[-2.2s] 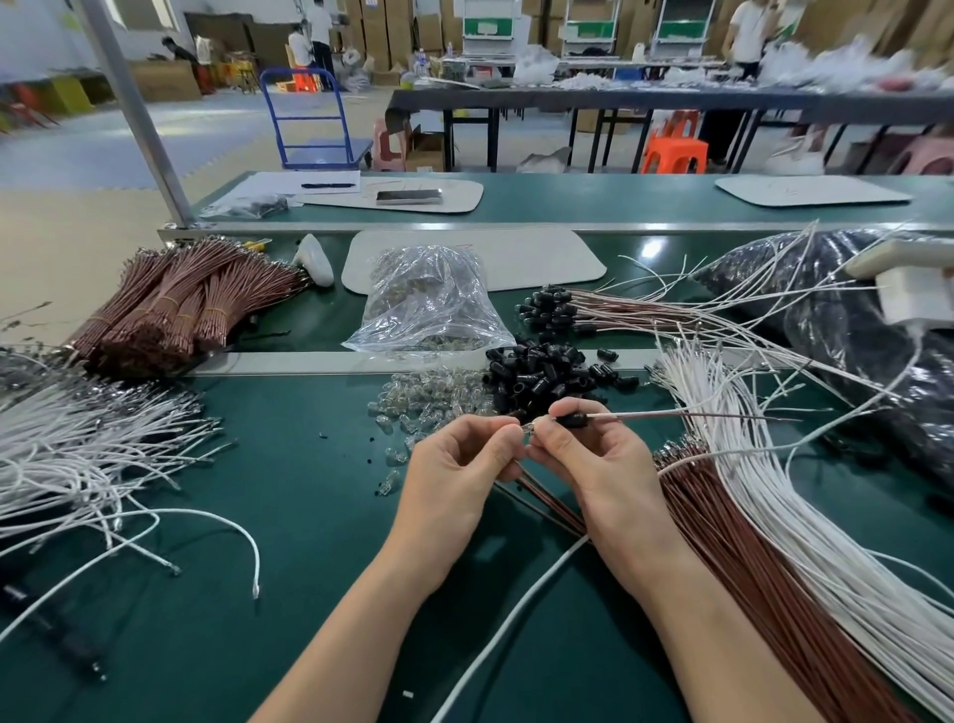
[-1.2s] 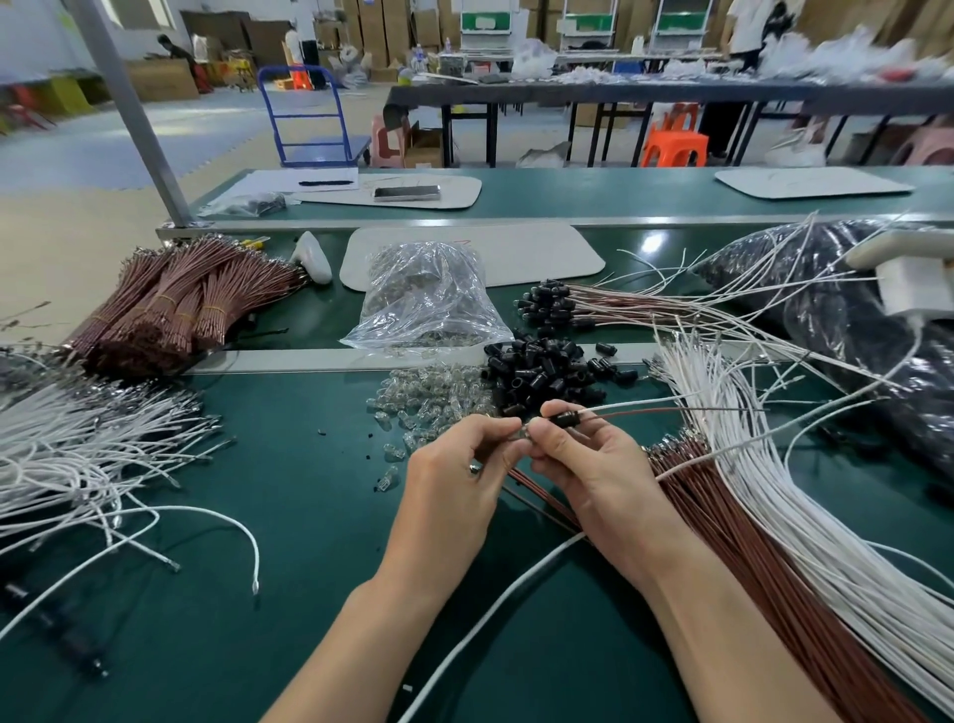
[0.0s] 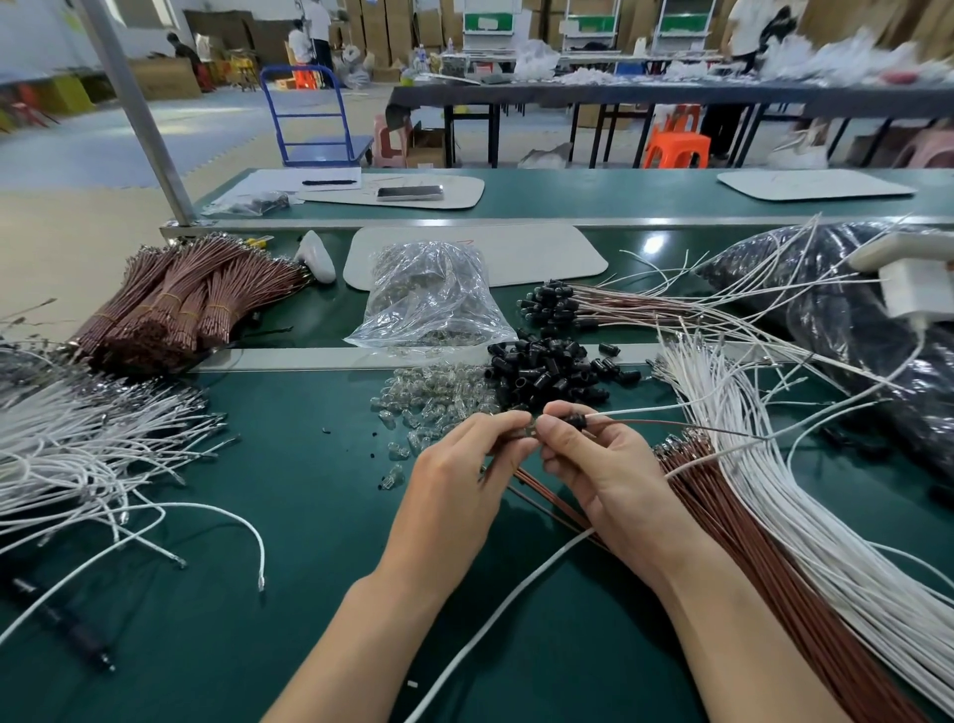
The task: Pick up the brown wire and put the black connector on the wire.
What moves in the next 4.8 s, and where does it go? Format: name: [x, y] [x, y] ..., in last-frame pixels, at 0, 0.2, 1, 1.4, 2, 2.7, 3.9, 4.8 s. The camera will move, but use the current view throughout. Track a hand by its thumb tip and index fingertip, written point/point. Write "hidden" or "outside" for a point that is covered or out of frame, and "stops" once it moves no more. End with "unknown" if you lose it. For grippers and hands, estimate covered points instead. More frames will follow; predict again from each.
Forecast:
brown and white wire pair with black connector: [608, 416] [606, 417] [598, 403] [600, 407] [591, 416] [583, 417] [573, 429] [571, 428]
left hand: [526, 443]/[526, 414] [520, 443]/[522, 415] [511, 428]/[513, 415] [521, 439]/[523, 425] [518, 444]/[524, 425] [524, 426]/[511, 408] [503, 428]/[479, 464] [502, 422]/[479, 464]
right hand: [545, 423]/[539, 406] [543, 427]/[536, 410] [576, 389]/[534, 399] [560, 394]/[527, 415] [542, 407]/[511, 422] [530, 417]/[512, 416] [521, 415]/[492, 414] [516, 411]/[492, 414]

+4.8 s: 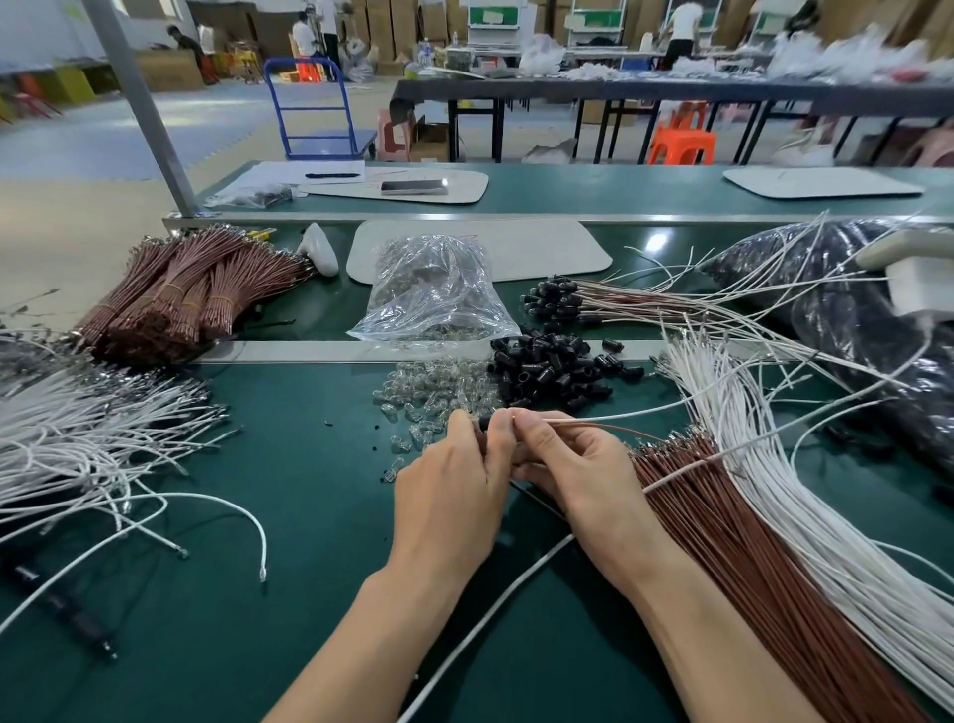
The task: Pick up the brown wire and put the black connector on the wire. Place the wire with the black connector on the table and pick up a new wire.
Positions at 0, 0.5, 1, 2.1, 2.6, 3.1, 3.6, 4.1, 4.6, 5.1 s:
brown and white wire pair with black connector: [575, 422] [574, 422] [570, 426] [571, 434] [564, 407] [561, 406] [498, 368] [622, 165] [636, 298] [634, 297]
left hand: [506, 415]/[482, 457] [500, 410]/[473, 459] [488, 411]/[478, 453] [504, 407]/[539, 436] [503, 399]/[508, 395] [498, 393]/[508, 398] [368, 347]/[393, 367] [536, 190]/[533, 195] [590, 273]/[570, 251] [573, 473]/[593, 454]
right hand: [520, 404]/[495, 408] [522, 411]/[495, 412] [511, 411]/[484, 408] [506, 415]/[476, 411] [511, 407]/[479, 408] [507, 404]/[488, 405] [545, 364]/[528, 352] [769, 113]/[746, 115] [722, 260]/[722, 243] [727, 313]/[729, 280]

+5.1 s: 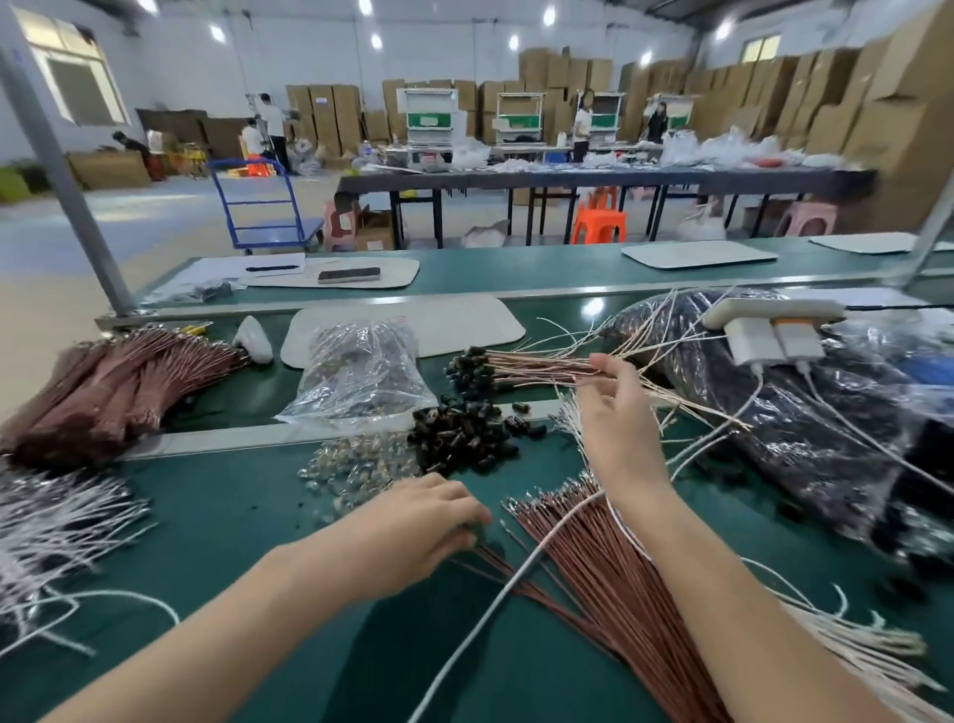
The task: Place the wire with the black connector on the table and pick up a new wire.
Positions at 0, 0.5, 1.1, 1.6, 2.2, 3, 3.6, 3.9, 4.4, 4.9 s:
brown wire: hidden [519, 585] [446, 495] [428, 459] [429, 465] [426, 463] [469, 451] [475, 447] [698, 436] [736, 434]
black connector: hidden hidden hidden hidden [493, 453] [466, 452] [436, 470] [446, 473] [642, 441] [654, 450]
left hand: [478, 529]/[499, 509] [508, 558]/[503, 542] [336, 468]/[343, 466] [318, 499]/[326, 491] [317, 501]/[326, 494] [347, 508]/[354, 504] [389, 515]/[396, 514] [394, 510]/[402, 509] [556, 441]/[546, 477] [579, 428]/[573, 445]
right hand: [586, 378]/[586, 351] [499, 455]/[497, 426] [467, 441]/[475, 429] [487, 456]/[488, 436] [490, 464]/[480, 433] [466, 465]/[468, 440] [430, 481]/[430, 454] [445, 473]/[436, 455] [648, 446]/[646, 426] [660, 452]/[658, 433]

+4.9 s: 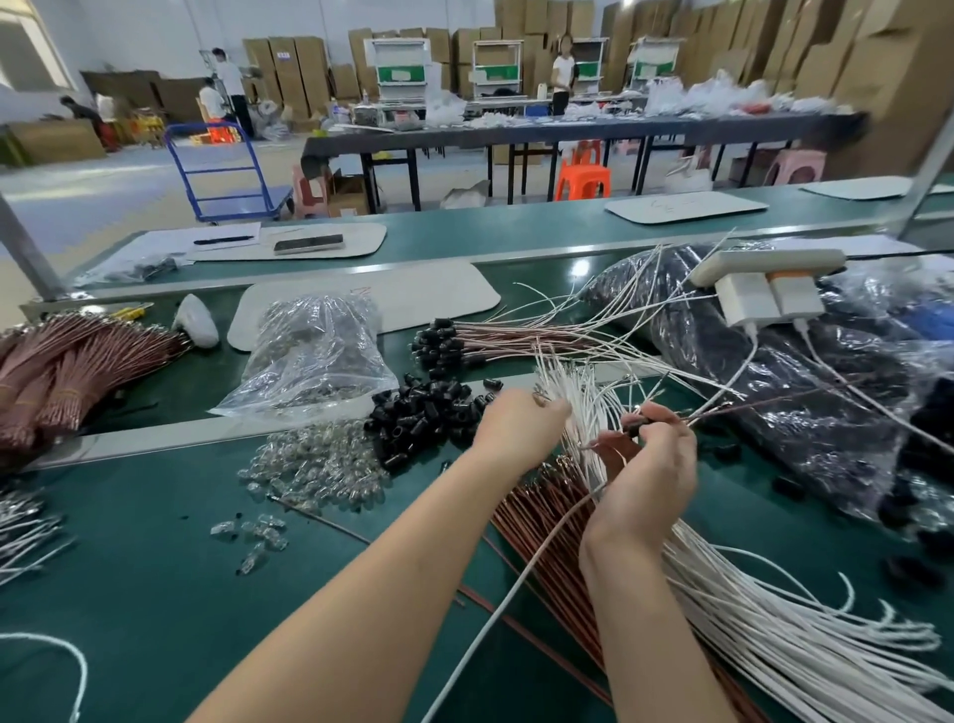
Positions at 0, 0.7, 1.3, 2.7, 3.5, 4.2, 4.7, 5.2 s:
brown wire: [730, 408] [460, 421] [430, 437] [503, 432] [461, 464] [418, 453] [407, 428] [402, 413]
black connector: [638, 429] [434, 456] [406, 476] [456, 438] [382, 480] [347, 467] [299, 457] [284, 452]
white wire: [578, 432] [367, 424] [305, 491] [256, 496] [294, 491] [379, 455] [398, 423] [389, 411]
left hand: [555, 405]/[547, 426] [172, 421]/[194, 420] [366, 481]/[375, 480] [324, 473]/[340, 468] [359, 483]/[370, 476] [316, 470]/[336, 459] [276, 462]/[292, 458] [262, 460]/[276, 458]
right hand: [644, 431]/[643, 410] [430, 459]/[415, 438] [409, 475]/[384, 458] [458, 449]/[457, 409] [392, 485]/[374, 460] [455, 437]/[442, 435] [589, 387]/[576, 390] [524, 401]/[461, 413]

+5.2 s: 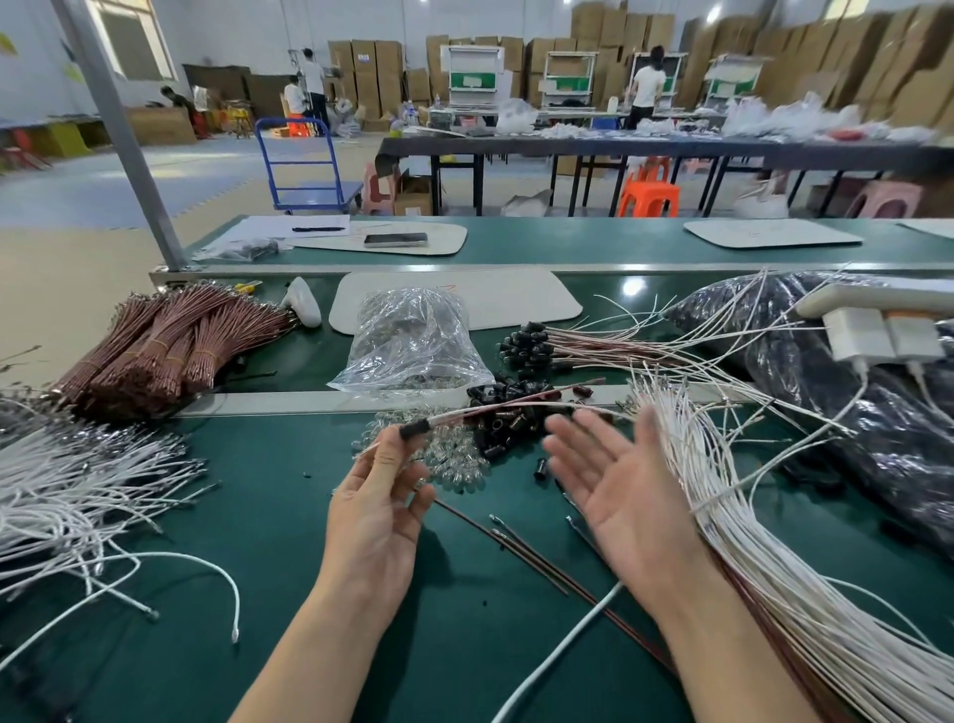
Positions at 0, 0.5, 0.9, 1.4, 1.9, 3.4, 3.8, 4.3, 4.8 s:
brown wire: [522, 405] [584, 441] [597, 446] [598, 446] [599, 445] [592, 434] [593, 424] [601, 442] [599, 443]
black connector: [414, 428] [519, 455] [534, 462] [550, 457] [545, 460] [538, 453] [527, 456] [533, 459] [533, 464]
white wire: [510, 402] [574, 424] [579, 425] [589, 428] [590, 429] [575, 420] [571, 415] [586, 422] [585, 425]
left hand: [398, 432]/[405, 432] [483, 465]/[487, 462] [493, 479]/[499, 474] [486, 470]/[507, 490] [485, 473]/[502, 491] [487, 481]/[500, 491] [491, 481]/[502, 490] stops
right hand: [645, 408]/[570, 413] [532, 443]/[517, 431] [514, 464]/[505, 447] [519, 463]/[525, 446] [518, 466]/[519, 447] [534, 452]/[519, 439] [512, 471]/[500, 444] [508, 474]/[509, 450] [505, 478]/[505, 459]

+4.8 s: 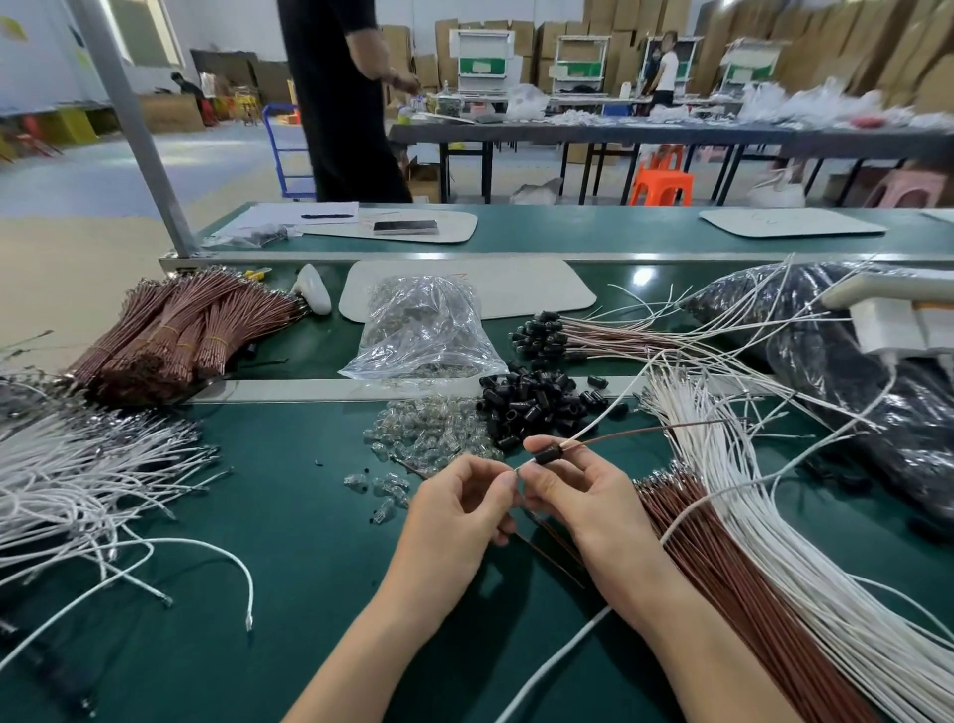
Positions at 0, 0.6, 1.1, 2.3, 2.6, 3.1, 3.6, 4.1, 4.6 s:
brown wire: [617, 434] [627, 446] [641, 436] [632, 440] [630, 442] [627, 437] [628, 434] [630, 435] [619, 442]
black connector: [549, 455] [562, 458] [580, 444] [575, 441] [573, 442] [574, 442] [569, 447] [571, 443] [563, 447]
white wire: [602, 416] [632, 410] [644, 405] [634, 398] [634, 401] [636, 402] [635, 402] [635, 400] [621, 396]
left hand: [508, 477]/[516, 484] [506, 467]/[517, 472] [454, 466]/[453, 449] [522, 467]/[518, 453] [521, 463]/[522, 455] [526, 464]/[532, 457] [516, 469]/[522, 463] [526, 470]/[531, 445] [526, 476]/[537, 459]
right hand: [519, 468]/[520, 449] [529, 461]/[515, 466] [545, 441]/[533, 440] [541, 446]/[526, 458] [540, 444]/[526, 456] [540, 443]/[525, 451] [537, 447]/[518, 446] [537, 444]/[519, 445] [528, 450]/[512, 457]

